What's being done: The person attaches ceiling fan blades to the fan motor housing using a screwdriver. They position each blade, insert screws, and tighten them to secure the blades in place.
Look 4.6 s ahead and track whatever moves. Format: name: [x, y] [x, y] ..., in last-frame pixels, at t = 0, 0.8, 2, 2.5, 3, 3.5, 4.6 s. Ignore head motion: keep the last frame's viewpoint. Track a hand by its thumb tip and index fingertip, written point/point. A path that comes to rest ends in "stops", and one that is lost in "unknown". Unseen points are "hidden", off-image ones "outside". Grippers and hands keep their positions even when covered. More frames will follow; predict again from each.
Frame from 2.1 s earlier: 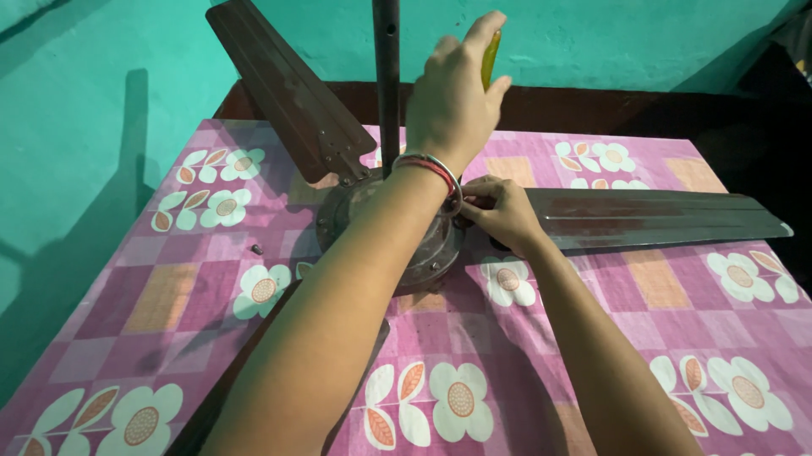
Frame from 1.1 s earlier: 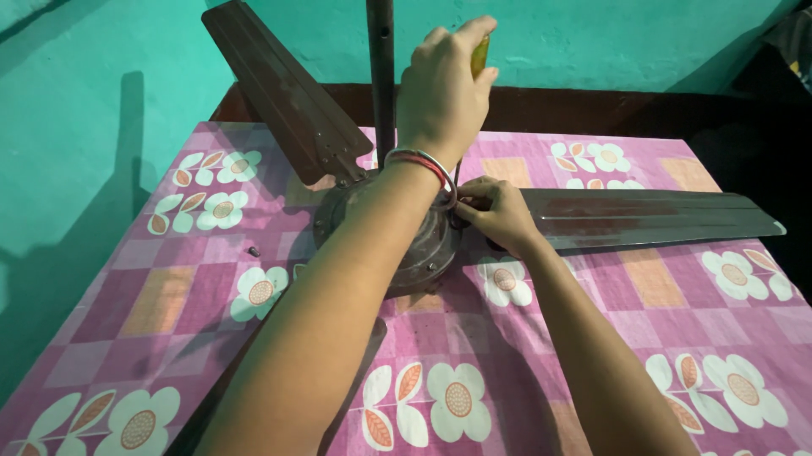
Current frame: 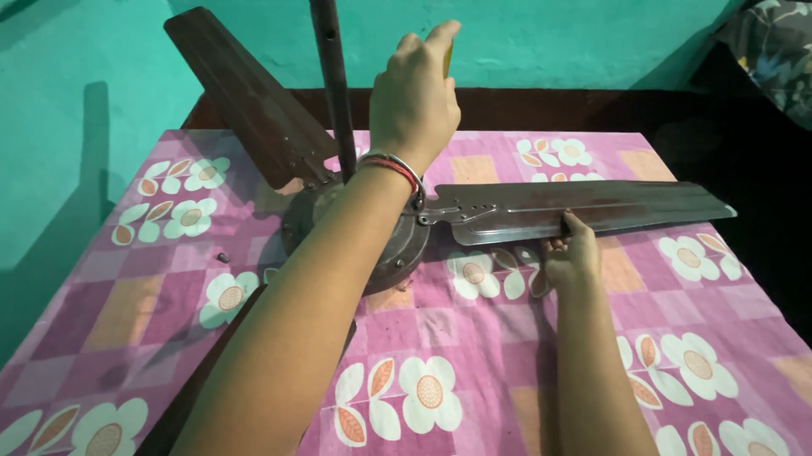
brown fan blade: [579, 209] [612, 202] stops
left hand: [450, 80]/[451, 22] [451, 74]/[434, 18] [453, 70]/[436, 26] [447, 64]/[437, 14] [443, 65]/[440, 20] [450, 72]/[441, 29] [454, 71]/[439, 25]
right hand: [569, 211]/[563, 213] [574, 207]/[590, 200] stops

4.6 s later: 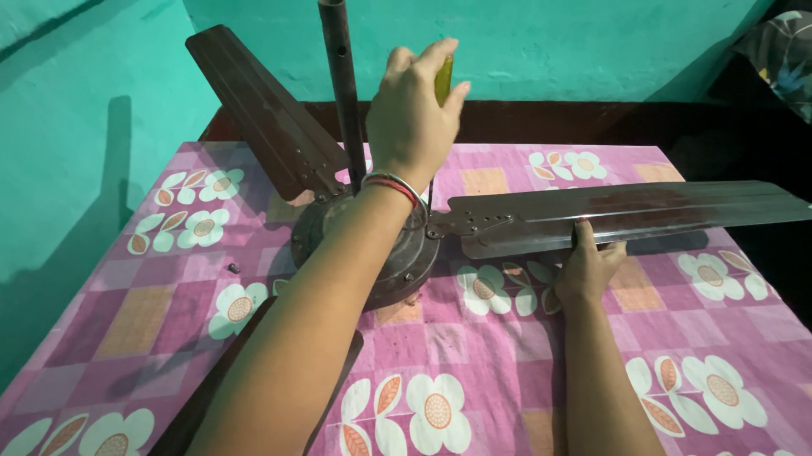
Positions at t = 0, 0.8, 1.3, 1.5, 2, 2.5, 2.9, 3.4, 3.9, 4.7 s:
left hand: [462, 88]/[447, 44] [452, 91]/[451, 32] [457, 89]/[451, 44] [466, 90]/[457, 44] [455, 89]/[452, 30] [452, 97]/[445, 44] [462, 95]/[463, 38] [452, 87]/[452, 34] [463, 89]/[455, 55] [464, 97]/[460, 29]

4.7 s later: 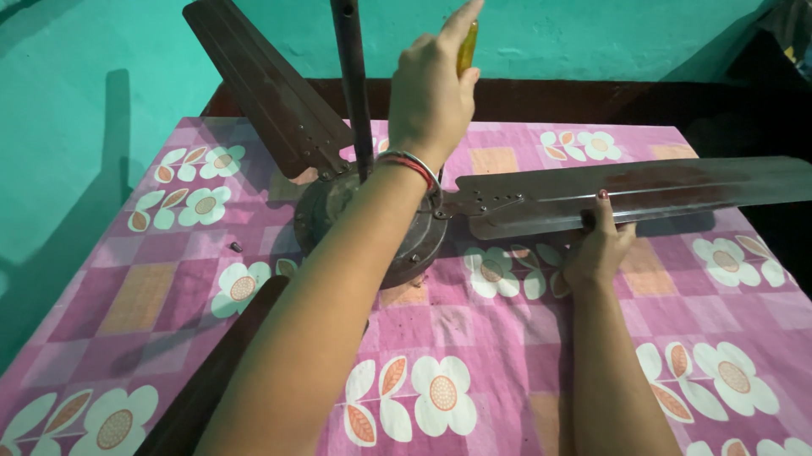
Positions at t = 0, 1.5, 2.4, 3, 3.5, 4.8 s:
yellow-handled screwdriver: [461, 76] [473, 81] [370, 93] [194, 271] [199, 271] [396, 263]
brown fan blade: [638, 194] [645, 194] [611, 200] [611, 200] [611, 200] [627, 198]
small dark screw: [236, 247] [236, 247] [236, 247] [236, 247] [246, 248] [437, 218]
left hand: [476, 71]/outside [482, 78]/[489, 13] [398, 90]/outside [211, 249]/[200, 237] [213, 264]/[211, 240] [420, 255]/[428, 227]
right hand: [603, 197]/[613, 192] [537, 211]/[533, 212] [546, 202]/[634, 206] [260, 262]/[248, 253] [259, 255]/[248, 248] [480, 237]/[451, 210]

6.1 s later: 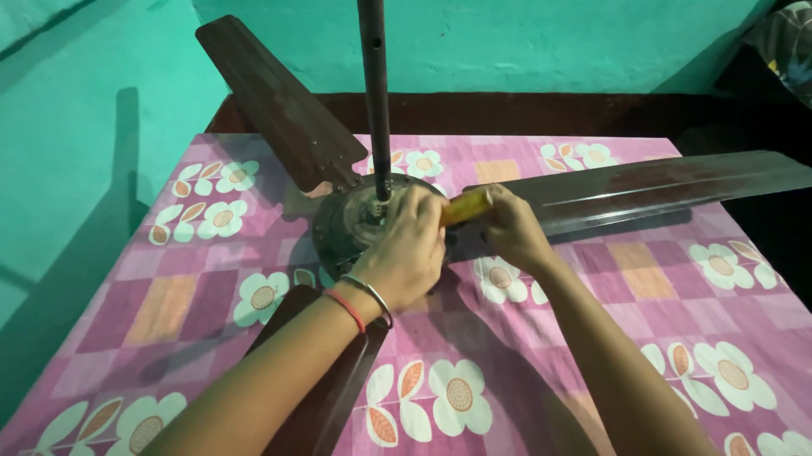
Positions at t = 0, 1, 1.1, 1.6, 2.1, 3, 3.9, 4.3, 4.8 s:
yellow-handled screwdriver: [444, 214] [428, 126] [439, 115] [451, 122] [456, 129] [471, 119] stops
left hand: [443, 231]/[443, 206] [448, 128]/[429, 94] [460, 119]/[436, 79] [477, 122]/[445, 28] [480, 130]/[457, 48] [492, 101]/[483, 53] [488, 95]/[481, 44] [490, 89]/[489, 38] [492, 94]/[485, 44]
right hand: [480, 213]/[464, 196] [461, 222]/[459, 208] [459, 221]/[455, 201] [455, 229]/[457, 214] [453, 231]/[457, 217] [447, 226]/[457, 214] stops

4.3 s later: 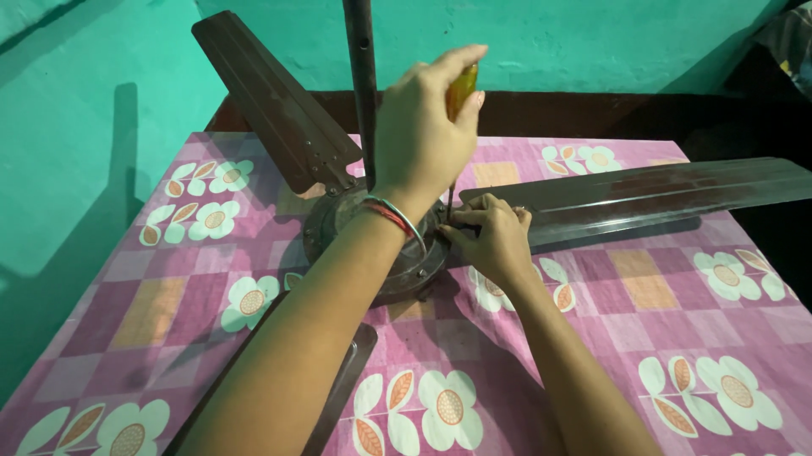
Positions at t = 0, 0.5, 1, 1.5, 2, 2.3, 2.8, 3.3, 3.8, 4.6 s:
left hand: [483, 92]/[482, 40] [486, 97]/[478, 46] [494, 93]/[492, 35] [490, 98]/[483, 47] [490, 100]/[493, 44] [492, 102]/[495, 48] [489, 109]/[486, 45] [489, 109]/[487, 51] [498, 116]/[492, 54] [498, 106]/[493, 49]
right hand: [443, 231]/[453, 219] [443, 231]/[454, 217] [444, 232]/[450, 219] [444, 232]/[450, 219] [443, 231]/[452, 218] [444, 232]/[452, 218] [443, 231]/[452, 218] [559, 211]/[632, 229] [523, 217]/[520, 211] [523, 219]/[535, 218]

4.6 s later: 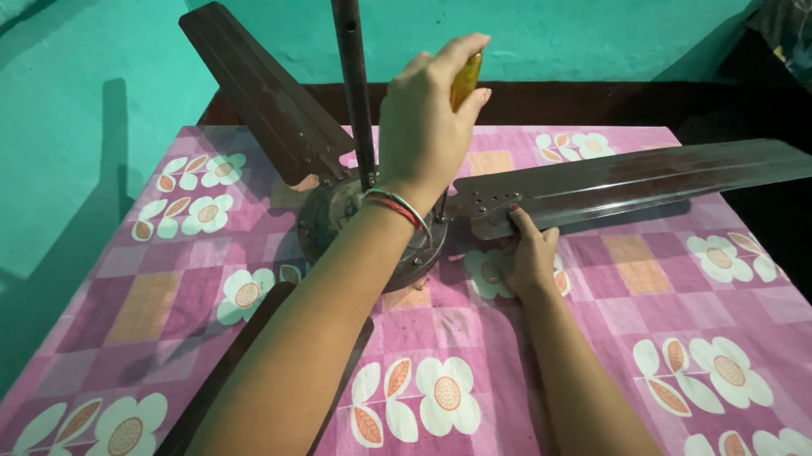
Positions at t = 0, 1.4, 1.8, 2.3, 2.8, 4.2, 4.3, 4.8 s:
yellow-handled screwdriver: [458, 114] [450, 113] [450, 115] [447, 108] [456, 113] [453, 114] [450, 116] [441, 119]
brown fan blade: [624, 185] [625, 187] [630, 195] [632, 202] [635, 202] [641, 219] stops
left hand: [487, 94]/[479, 35] [474, 92]/[467, 34] [475, 95]/[468, 33] [459, 96]/[456, 32] [475, 103]/[468, 33] [480, 102]/[468, 35] [475, 99]/[465, 29] [464, 99]/[456, 30]
right hand: [516, 210]/[529, 209] [516, 212]/[531, 211] [519, 216]/[533, 220] [531, 217]/[524, 212] [535, 220]/[526, 214] [534, 225]/[526, 219] [528, 222]/[518, 220] [526, 227]/[518, 224]

